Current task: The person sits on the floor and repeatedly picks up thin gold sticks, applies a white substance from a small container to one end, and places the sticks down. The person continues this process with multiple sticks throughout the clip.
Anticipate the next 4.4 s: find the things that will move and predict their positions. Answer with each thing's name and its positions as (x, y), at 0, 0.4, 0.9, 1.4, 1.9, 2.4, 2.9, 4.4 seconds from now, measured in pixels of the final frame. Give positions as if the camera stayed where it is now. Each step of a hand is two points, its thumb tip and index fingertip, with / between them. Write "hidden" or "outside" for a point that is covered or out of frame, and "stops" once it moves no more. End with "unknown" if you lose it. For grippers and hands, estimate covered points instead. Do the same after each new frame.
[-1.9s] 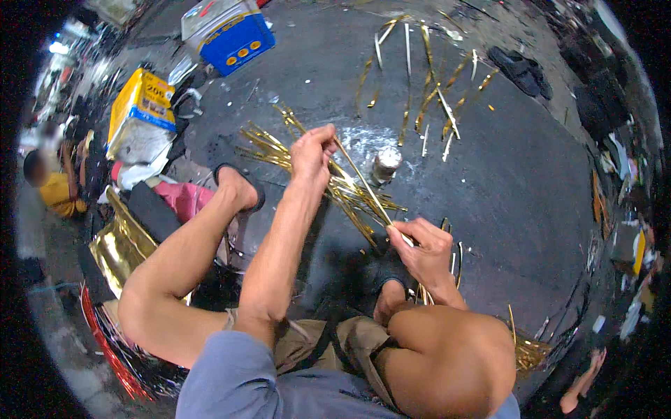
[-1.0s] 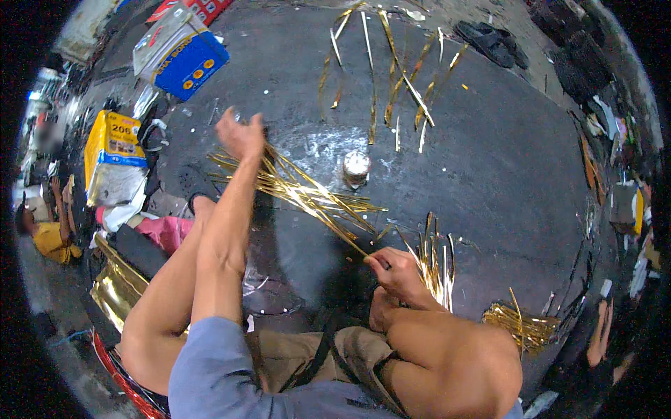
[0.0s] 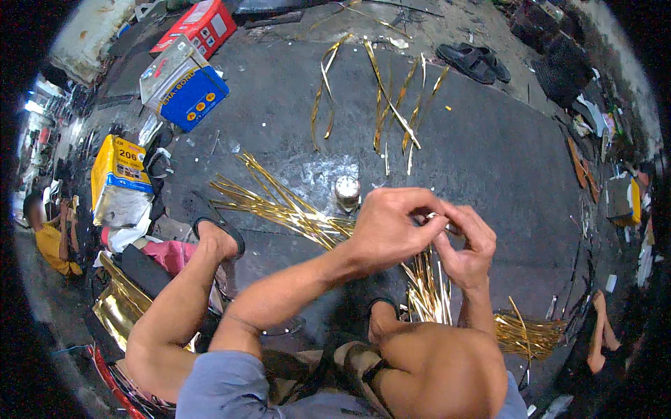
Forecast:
thin gold strip: (436, 222) (425, 243) (364, 245) (387, 230) (300, 216) (304, 239) hidden hidden
thin gold strip: (328, 87) (328, 87) (328, 87) (328, 87) (328, 87) (328, 87) (329, 85) (400, 224)
left hand: (440, 220)/(437, 210) (407, 223)/(408, 217) (307, 178)/(307, 185) (370, 206)/(380, 209) (241, 144)/(248, 146) (226, 166)/(229, 169) (338, 140)/(327, 128) (392, 220)/(398, 214)
right hand: (432, 230)/(440, 202) (413, 237)/(419, 223) (372, 249)/(376, 246) (385, 230)/(388, 223) (362, 268)/(365, 265) (376, 290)/(379, 287) (372, 279)/(382, 264) (404, 228)/(408, 219)

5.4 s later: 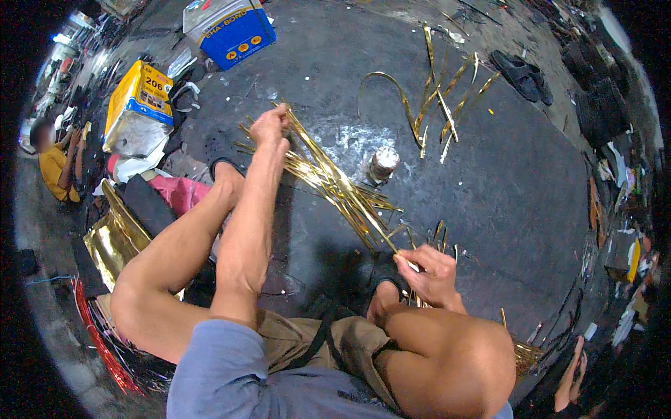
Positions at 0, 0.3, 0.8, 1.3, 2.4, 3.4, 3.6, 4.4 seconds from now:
thin gold strip: (344, 186) (342, 204) hidden hidden hidden hidden hidden hidden
thin gold strip: (394, 82) (394, 82) (405, 85) (389, 80) (451, 226) (342, 204) (341, 208) hidden
thin gold strip: (437, 89) (437, 89) (437, 89) (437, 89) (437, 89) (437, 89) (437, 89) (502, 118)
left hand: (284, 105)/(280, 110) (266, 120)/(265, 124) (409, 138)/(422, 131) (374, 125)/(372, 122) (392, 189)/(396, 190) (261, 121)/(258, 128) (261, 133)/(260, 139) (300, 127)/(294, 115)
right hand: (398, 259)/(401, 255) (399, 278)/(401, 276) (390, 262)/(403, 250) (445, 258)/(450, 251) (419, 226)/(423, 226) (398, 275)/(401, 272) (398, 275)/(402, 275) (504, 124)/(506, 125)

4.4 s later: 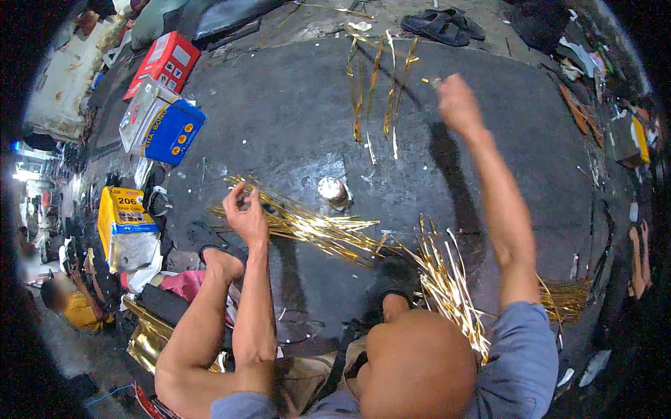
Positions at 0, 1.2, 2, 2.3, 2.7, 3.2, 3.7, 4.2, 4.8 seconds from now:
thin gold strip: (435, 84) (454, 188) (391, 231) (379, 221) (340, 226) (302, 230) (309, 257) hidden hidden
thin gold strip: (350, 89) (502, 219) (526, 225) (526, 225) (526, 225) (526, 225) (526, 225) (525, 228) (521, 247)
thin gold strip: (360, 89) (360, 89) (360, 89) (360, 89) (360, 89) (360, 89) (360, 89) (360, 89) (481, 174)
left hand: (253, 192)/(244, 184) (365, 156)/(362, 152) (371, 216)/(367, 213) (363, 219)/(365, 204) (321, 204)/(321, 199) (238, 182)/(239, 186) (213, 205)/(215, 205) (226, 206)/(201, 218) (434, 267)/(435, 260)
right hand: (441, 88)/(444, 88) (521, 201)/(525, 199) (384, 244)/(388, 222) (382, 233)/(385, 215) (347, 233)/(349, 227) (361, 266)/(363, 261) (386, 293)/(390, 290) (496, 226)/(502, 214) (492, 237)/(493, 228)

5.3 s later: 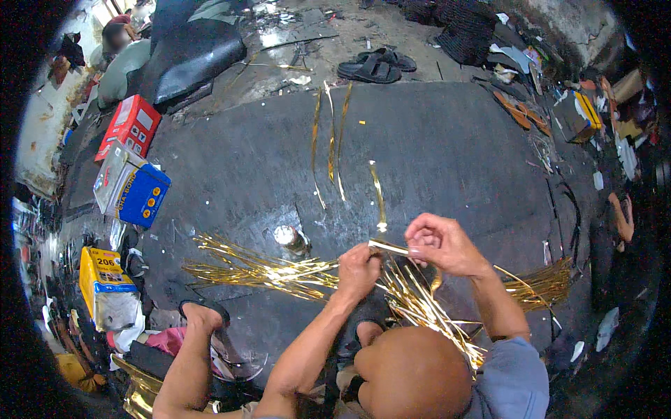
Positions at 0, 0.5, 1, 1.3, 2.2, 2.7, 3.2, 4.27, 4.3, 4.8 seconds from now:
thin gold strip: (392, 248) (383, 254) (367, 249) (337, 252) (278, 286) hidden hidden hidden hidden hidden
thin gold strip: (379, 199) (361, 226) (361, 226) (361, 226) (361, 226) (353, 251) (374, 273) (297, 277) (296, 278) (255, 299)
left hand: (381, 257)/(385, 245) (366, 251)/(364, 246) (345, 252)/(349, 247) (308, 242)/(310, 243) (189, 268)/(189, 276) (358, 264)/(361, 269) (336, 254)/(338, 253) (313, 256)/(312, 255) (305, 257)/(304, 257) (199, 261)/(198, 264)
right hand: (410, 251)/(407, 238) (373, 264)/(376, 250) (351, 260)/(350, 251) (337, 270)/(337, 264) (407, 293)/(414, 292) (370, 270)/(375, 270) (433, 280)/(440, 275) (321, 267)/(321, 263) (315, 269)/(316, 265) (336, 308)/(336, 306)

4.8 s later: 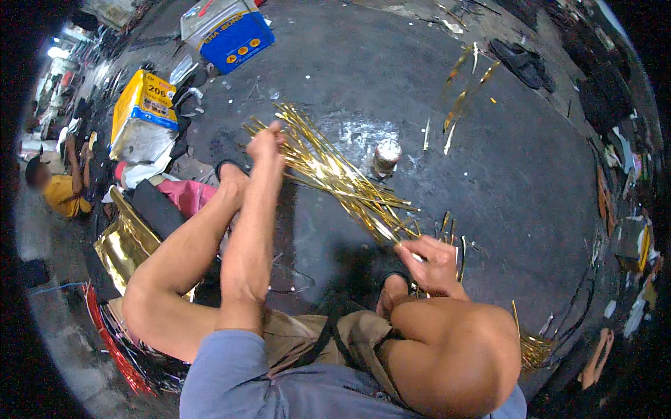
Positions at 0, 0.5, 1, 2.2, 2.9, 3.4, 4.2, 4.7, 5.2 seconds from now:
thin gold strip: (464, 103) (464, 103) (500, 116) (434, 202) (355, 184) (338, 184) hidden hidden hidden
thin gold strip: (465, 89) (465, 89) (465, 89) (465, 89) (465, 89) (465, 89) (527, 159) (503, 220) (474, 199)
left hand: (277, 125)/(273, 127) (271, 125)/(255, 132) (421, 211)/(425, 195) (412, 176)/(414, 177) (300, 110)/(296, 116) (266, 128)/(258, 140) (467, 222)/(469, 211) (447, 196)/(448, 195) (427, 183)/(427, 178)
right hand: (401, 248)/(402, 246) (463, 200)/(467, 204) (497, 174)/(501, 175) (419, 197)/(424, 195) (411, 243)/(415, 241) (456, 222)/(456, 225) (527, 214)/(530, 214) (451, 215)/(459, 203) (436, 195)/(441, 193)

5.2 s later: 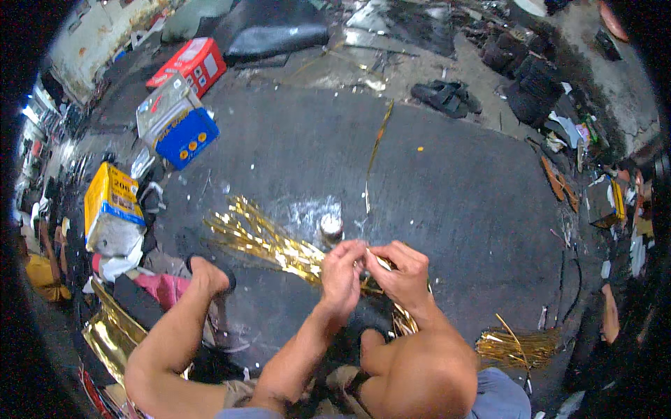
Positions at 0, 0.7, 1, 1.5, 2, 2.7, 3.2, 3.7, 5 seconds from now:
thin gold strip: (377, 259) (281, 258) (285, 272) (291, 263) hidden hidden hidden hidden hidden
thin gold strip: (373, 155) (373, 155) (373, 155) (373, 155) (377, 151) (416, 258) (385, 251) (352, 214) (280, 258)
left hand: (361, 246)/(361, 242) (241, 197)/(237, 201) (215, 199)/(215, 204) (220, 218)/(210, 227) (319, 248)/(310, 230) (399, 246)/(399, 242) (369, 233)/(370, 231) (297, 145)/(292, 148) (203, 185)/(193, 201)
right hand: (370, 255)/(374, 252) (354, 292)/(357, 289) (378, 312)/(382, 307) (398, 279)/(402, 281) (377, 203)/(382, 199) (403, 256)/(408, 247) (378, 249)/(382, 244) (401, 279)/(404, 272) (352, 287)/(361, 286)

